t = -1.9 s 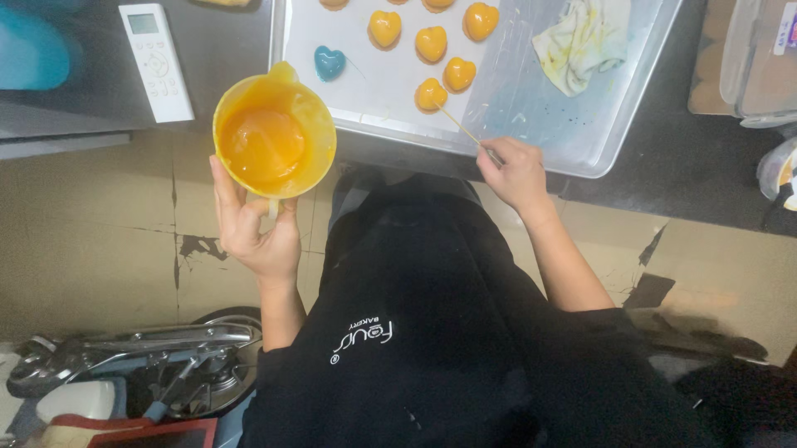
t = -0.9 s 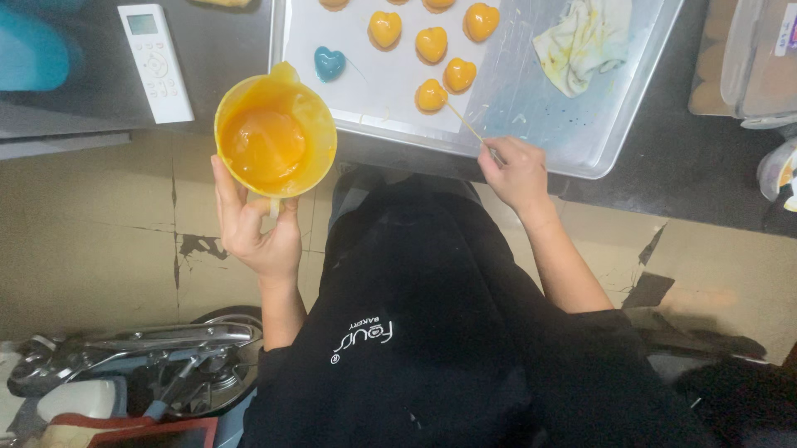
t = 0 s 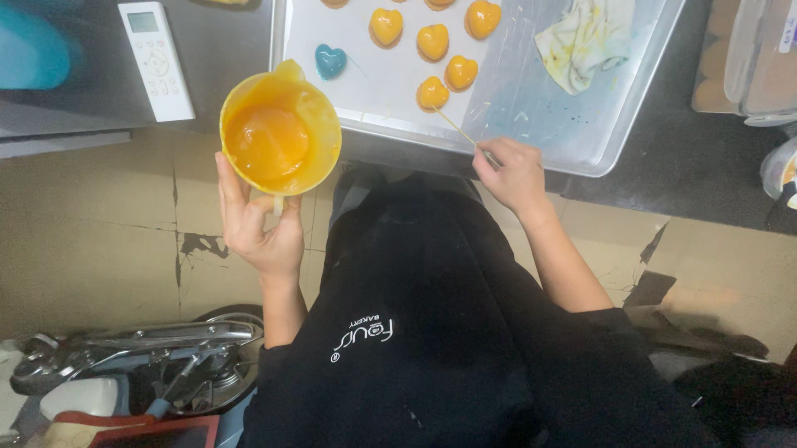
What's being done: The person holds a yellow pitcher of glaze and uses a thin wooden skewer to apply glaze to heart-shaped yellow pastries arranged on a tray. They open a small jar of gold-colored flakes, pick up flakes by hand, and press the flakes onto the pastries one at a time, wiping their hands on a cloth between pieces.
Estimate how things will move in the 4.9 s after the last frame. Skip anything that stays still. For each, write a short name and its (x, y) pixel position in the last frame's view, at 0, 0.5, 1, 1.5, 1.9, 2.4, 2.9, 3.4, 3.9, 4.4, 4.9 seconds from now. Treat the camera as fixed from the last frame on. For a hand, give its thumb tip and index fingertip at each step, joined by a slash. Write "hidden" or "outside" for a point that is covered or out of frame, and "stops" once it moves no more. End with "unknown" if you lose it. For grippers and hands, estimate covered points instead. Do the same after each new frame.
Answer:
yellow pitcher of glaze: (280, 133) (280, 134) (293, 133) (487, 141) (614, 75) outside outside stops
thin wooden skewer: (462, 133) (465, 132) (504, 120) (543, 113) (574, 108) (612, 101) hidden hidden hidden hidden hidden
blue-coated measuring jug with handle: (32, 51) (32, 51) (32, 51) (32, 51) (32, 51) (32, 51) (32, 51) (32, 51) (32, 51) (9, 74) outside
left hand: (298, 185)/(280, 202) (299, 183)/(278, 203) (310, 185)/(287, 200) (458, 191)/(439, 189) (572, 126)/(560, 119) outside (579, 79)/(585, 20) (119, 89)/(74, 94) (66, 76)/outside (119, 113)/(89, 106) (111, 99)/(80, 89)
right hand: (479, 152)/(481, 148) (483, 152)/(485, 148) (522, 140)/(520, 132) (623, 118)/(631, 113) (589, 122)/(588, 118) (649, 192)/(652, 187) (622, 137)/(633, 124) (568, 51)/(582, 41) (376, 27)/outside (65, 3)/outside (48, 1)/outside

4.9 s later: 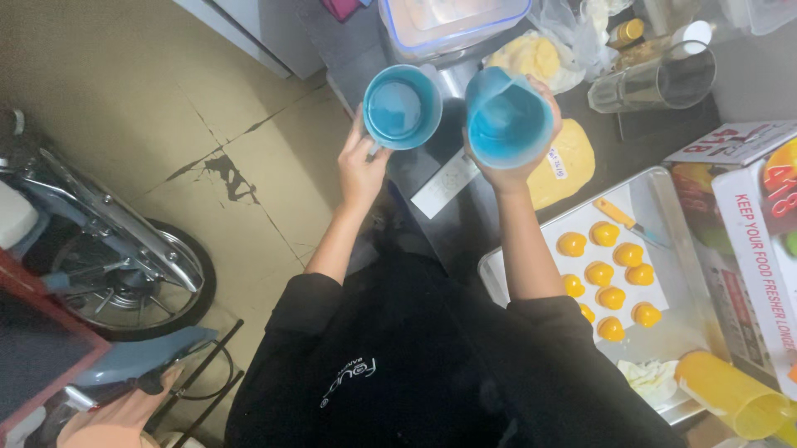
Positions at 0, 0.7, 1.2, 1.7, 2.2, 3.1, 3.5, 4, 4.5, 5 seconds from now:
tall pitcher of blue glaze: (508, 121) (145, 134) outside outside outside hidden hidden hidden hidden hidden
blue-coated measuring jug with handle: (401, 107) (438, 103) stops
left hand: (390, 147)/(384, 127) (228, 168)/(182, 135) (5, 162)/outside outside outside outside outside outside outside outside
right hand: (463, 127)/(537, 93) (175, 122)/(157, 72) outside outside outside outside outside outside outside outside

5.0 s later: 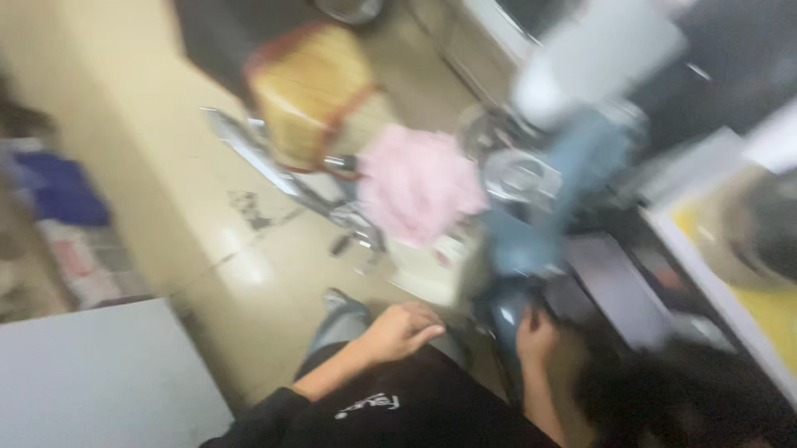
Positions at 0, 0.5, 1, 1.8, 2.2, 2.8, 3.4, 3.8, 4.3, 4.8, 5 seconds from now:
left hand: (438, 331)/(439, 328) (143, 218)/(116, 183) outside outside outside outside outside outside outside outside outside
right hand: (525, 304)/(533, 308) (167, 227)/(157, 232) outside outside outside outside outside outside outside outside outside

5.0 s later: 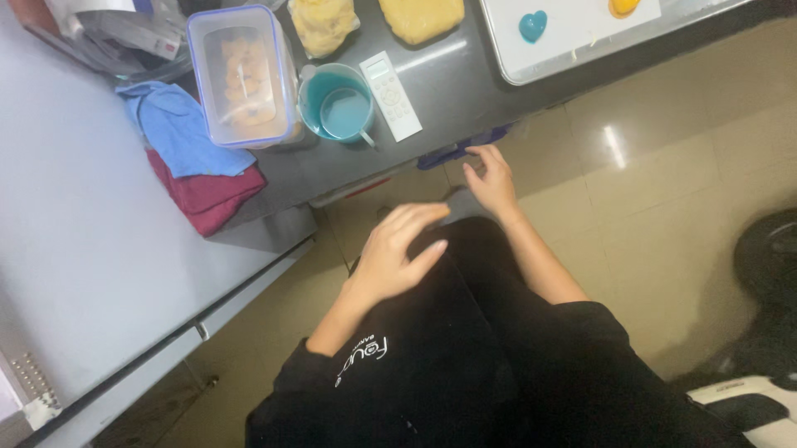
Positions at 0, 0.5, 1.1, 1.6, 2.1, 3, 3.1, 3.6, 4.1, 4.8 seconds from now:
left hand: (440, 246)/(440, 214) (450, 62)/(427, 24) outside/(374, 4) (370, 2)/(366, 12) (387, 14)/(384, 22) (342, 21)/(340, 25) (344, 20)/(342, 22) (415, 31)/(408, 38) unknown
right hand: (466, 166)/(468, 149) (516, 137)/(511, 127) (560, 111)/(550, 104) (557, 112)/(547, 105) (559, 112)/(548, 106) (566, 113)/(556, 107) (573, 115)/(563, 108) (526, 118)/(517, 109) (507, 67)/(497, 61) (431, 38)/(400, 16)

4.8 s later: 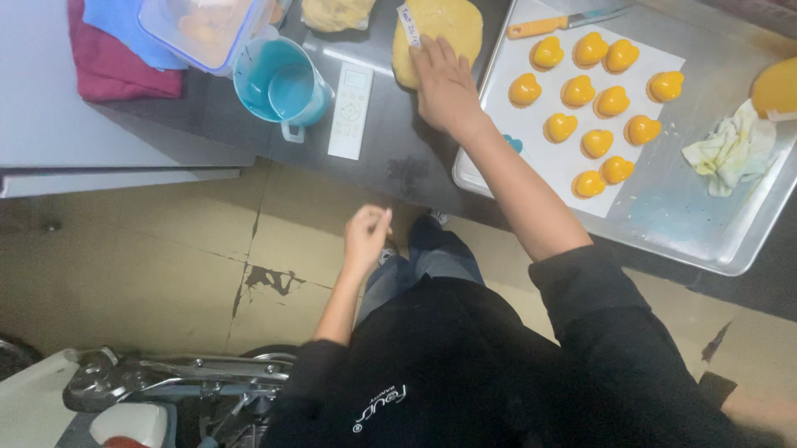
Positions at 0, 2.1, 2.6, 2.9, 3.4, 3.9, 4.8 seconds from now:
left hand: (390, 214)/(388, 222) (782, 389)/(793, 384) outside outside outside outside outside

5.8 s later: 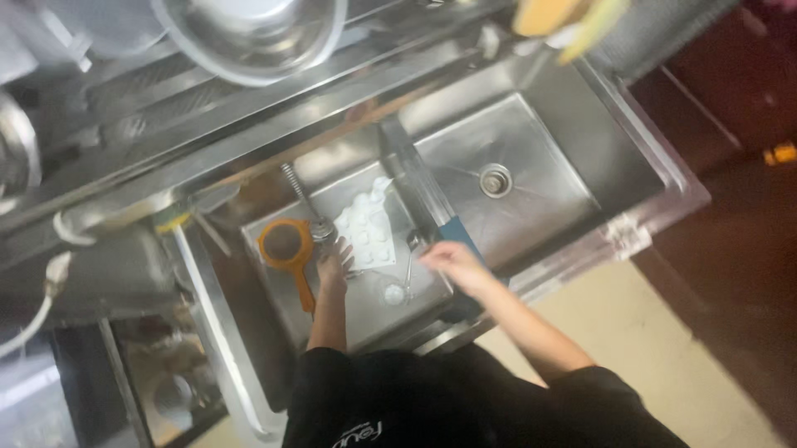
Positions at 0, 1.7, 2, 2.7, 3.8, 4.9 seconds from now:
right hand: (426, 258)/(421, 258) outside outside (607, 137)/(602, 131) (288, 230)/(283, 223) (321, 201)/(302, 198)

